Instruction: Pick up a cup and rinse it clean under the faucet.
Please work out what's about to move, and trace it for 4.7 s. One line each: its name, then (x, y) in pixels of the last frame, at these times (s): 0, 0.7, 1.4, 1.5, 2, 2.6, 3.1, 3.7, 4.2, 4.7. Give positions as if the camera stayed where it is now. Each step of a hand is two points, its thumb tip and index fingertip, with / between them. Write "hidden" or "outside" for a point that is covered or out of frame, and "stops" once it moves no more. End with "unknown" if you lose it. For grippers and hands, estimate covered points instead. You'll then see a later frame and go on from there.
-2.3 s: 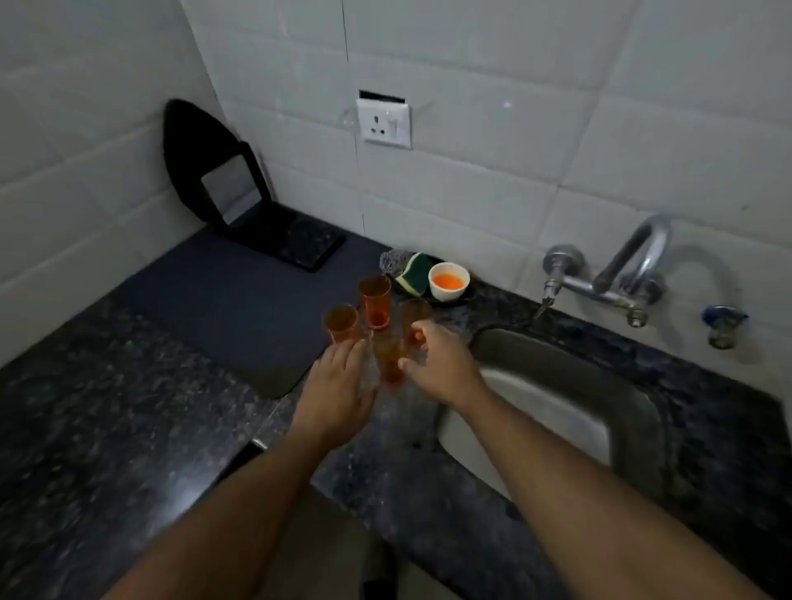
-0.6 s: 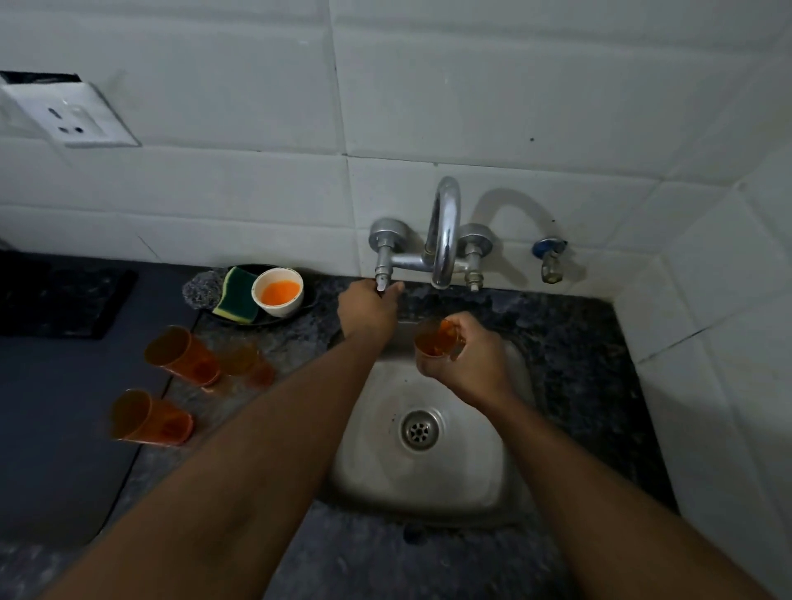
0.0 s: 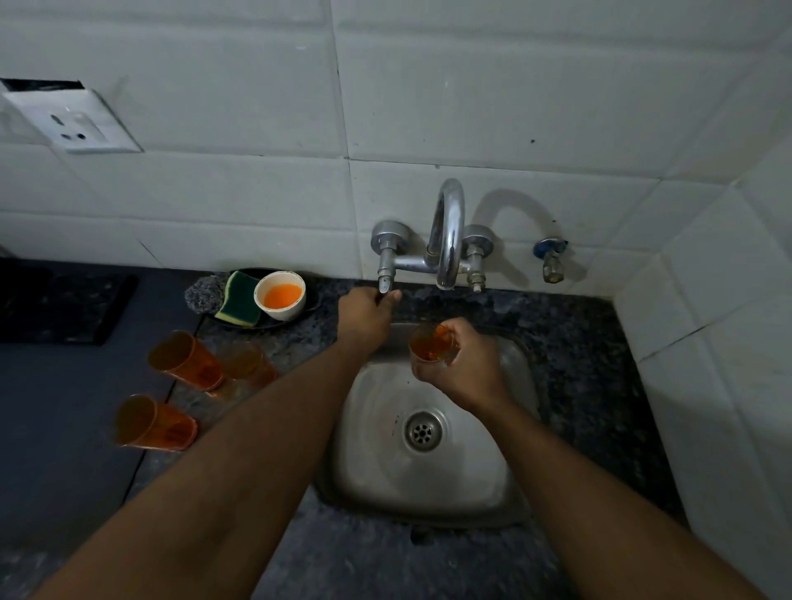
small clear patterned glass: (432, 348) (431, 346) (407, 343) (408, 345) (410, 359) (411, 362) (410, 350) (413, 354) (415, 339) (413, 343)
left hand: (395, 289)/(388, 312) (395, 320)/(392, 326) (405, 379)/(403, 335) (409, 381)/(406, 340) (407, 395)/(413, 355) (416, 388)/(416, 355) (418, 374)/(410, 339) (405, 386)/(414, 348) (428, 361)/(415, 340) (425, 363)/(412, 339)
right hand: (413, 367)/(433, 338) (409, 369)/(430, 336) (423, 360)/(420, 350) (422, 368)/(417, 360) (423, 375)/(421, 373) (421, 382)/(419, 376) (413, 370)/(423, 373) (424, 376)/(431, 377) (410, 363)/(425, 369) (411, 372)/(423, 378)

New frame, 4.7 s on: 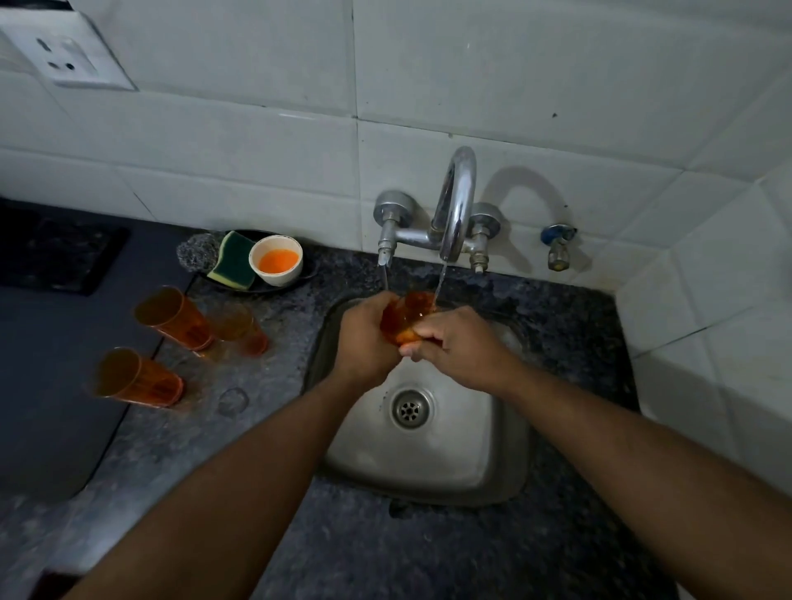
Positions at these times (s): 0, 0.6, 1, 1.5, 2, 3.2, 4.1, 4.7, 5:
small clear patterned glass: (408, 318) (411, 336) (412, 348) (414, 331) (411, 352) (425, 333) (396, 351) (404, 338) (407, 346)
left hand: (419, 340)/(408, 315) (405, 380)/(418, 335) (398, 387)/(415, 359) (421, 363)/(417, 345) (412, 395)/(422, 355) (430, 347)/(428, 333) (386, 325)/(393, 344) (396, 309)/(413, 333) (406, 313)/(424, 346)
right hand: (404, 347)/(415, 354) (431, 349)/(431, 351) (431, 374)/(432, 367) (406, 343)/(423, 364) (416, 369)/(427, 372) (415, 326)/(419, 349) (401, 370)/(398, 355) (399, 350)/(402, 357) (408, 361)/(429, 358)

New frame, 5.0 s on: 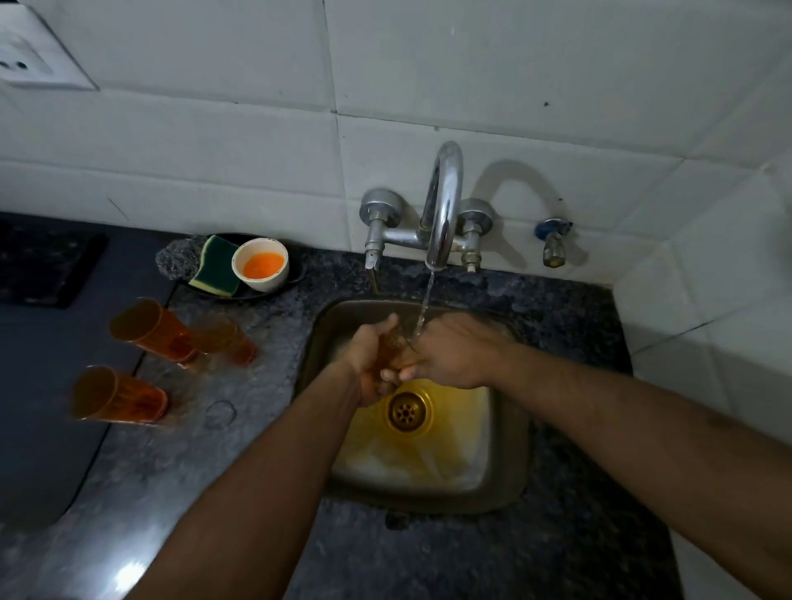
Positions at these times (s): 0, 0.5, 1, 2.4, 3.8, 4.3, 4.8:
small clear patterned glass: (398, 353) (400, 340) (399, 335) (398, 330) (404, 346) (406, 334) (399, 349)
left hand: (397, 318)/(416, 352) (391, 312)/(417, 332) (386, 300)/(406, 318) (387, 296)/(401, 323) (394, 336)/(408, 348) (391, 309)/(422, 332) (396, 328)/(380, 341)
right hand: (399, 370)/(421, 364) (398, 358)/(408, 365) (395, 361)/(395, 360) (388, 346)/(383, 347) (426, 354)/(433, 359) (414, 331)/(424, 317) (415, 322)/(394, 325)

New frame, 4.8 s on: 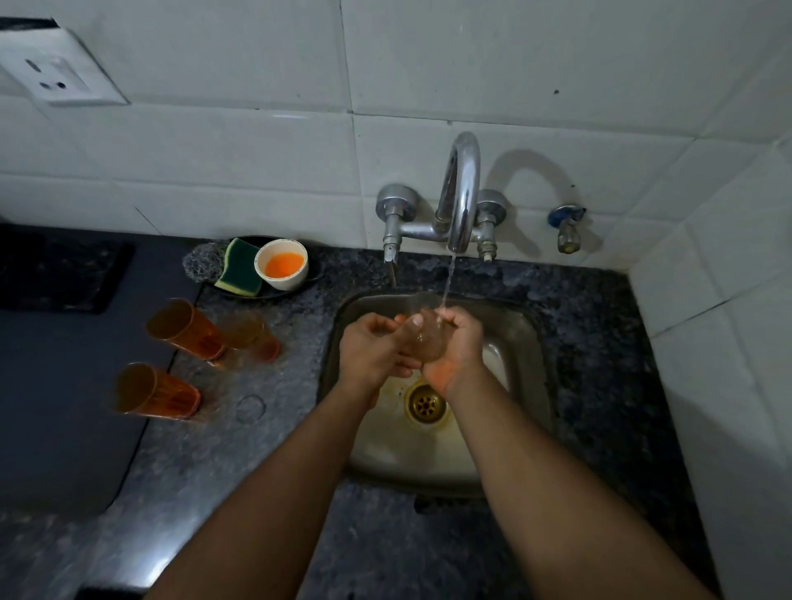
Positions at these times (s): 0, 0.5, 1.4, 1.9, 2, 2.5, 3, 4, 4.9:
small clear patterned glass: (422, 336) (430, 316) (431, 332) (415, 315) (416, 317) (415, 324) (417, 320) (432, 328) (440, 346)
left hand: (419, 316)/(403, 330) (404, 337)/(412, 313) (416, 304)/(418, 314) (434, 298)/(425, 310) (434, 298)/(422, 310) (432, 302)/(422, 305) (436, 296)/(430, 302) (396, 296)/(431, 307) (427, 292)/(437, 282)
right hand: (436, 311)/(415, 314) (422, 299)/(415, 303) (447, 311)/(437, 304) (442, 307)/(446, 315) (454, 301)/(433, 323) (442, 305)/(417, 333) (427, 313)/(431, 319) (458, 303)/(435, 330) (440, 286)/(419, 327)

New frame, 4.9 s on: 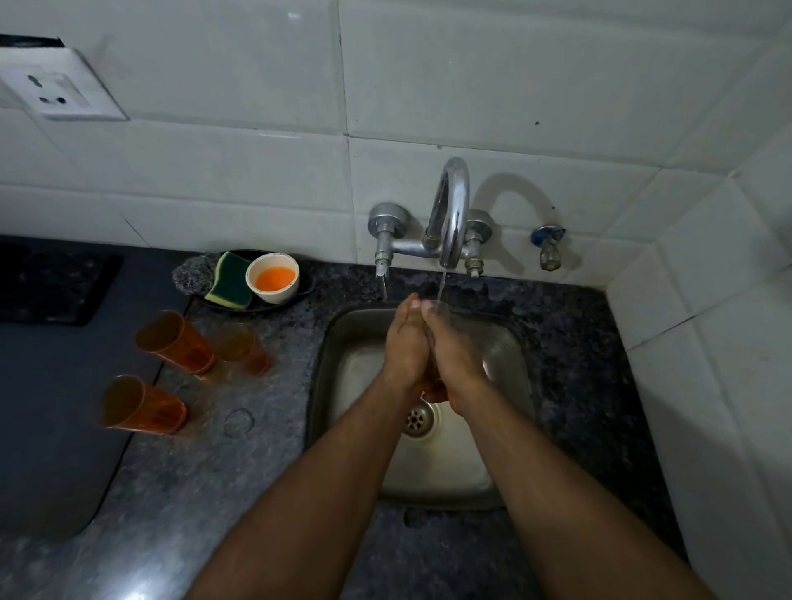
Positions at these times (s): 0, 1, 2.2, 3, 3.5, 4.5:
small clear patterned glass: (431, 359) (432, 345) (427, 322) (415, 322) (407, 329) (414, 318)
left hand: (418, 306)/(427, 297) (406, 312)/(427, 318) (411, 305)/(440, 314) (398, 287)/(429, 315) (395, 295)/(424, 326) (394, 308)/(409, 314)
right hand: (430, 301)/(410, 340) (452, 305)/(419, 334) (430, 316)/(446, 294) (406, 349)/(426, 298) (423, 343)/(420, 327) (412, 349)/(401, 334)

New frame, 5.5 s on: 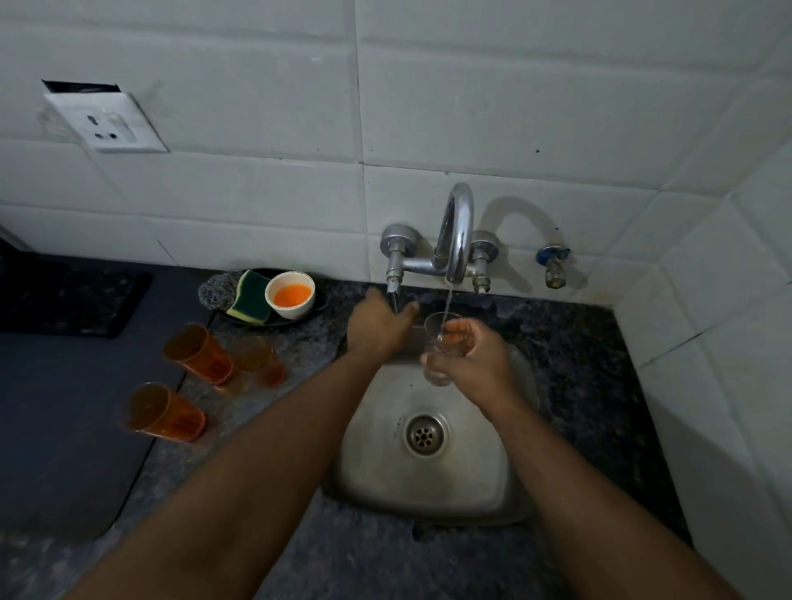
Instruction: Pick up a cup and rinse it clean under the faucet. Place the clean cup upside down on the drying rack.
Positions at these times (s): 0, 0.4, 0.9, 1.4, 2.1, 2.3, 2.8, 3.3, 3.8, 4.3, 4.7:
small clear patterned glass: (442, 348) (443, 376) (448, 376) (450, 370) (433, 344) (425, 361) (427, 360) (441, 361) (412, 370) (112, 340) (25, 303)
metal tap handle: (394, 293) (392, 275) hidden hidden hidden hidden hidden hidden (391, 295) (391, 295) hidden
left hand: (414, 304)/(389, 309) (386, 297)/(381, 253) (383, 297)/(382, 250) (382, 295)/(381, 250) (385, 293)/(379, 248) (383, 295)/(379, 250) (384, 299)/(381, 251) (382, 301)/(382, 250) (377, 325)/(368, 316) (63, 353)/(61, 360) (40, 366)/(18, 362)
right hand: (421, 361)/(443, 330) (425, 381)/(454, 349) (436, 397)/(464, 361) (454, 378)/(466, 348) (412, 357)/(443, 323) (407, 373)/(435, 349) (415, 371)/(432, 346) (430, 371)/(444, 344) (391, 373)/(424, 346) (113, 337)/(136, 311) (13, 308)/(35, 279)

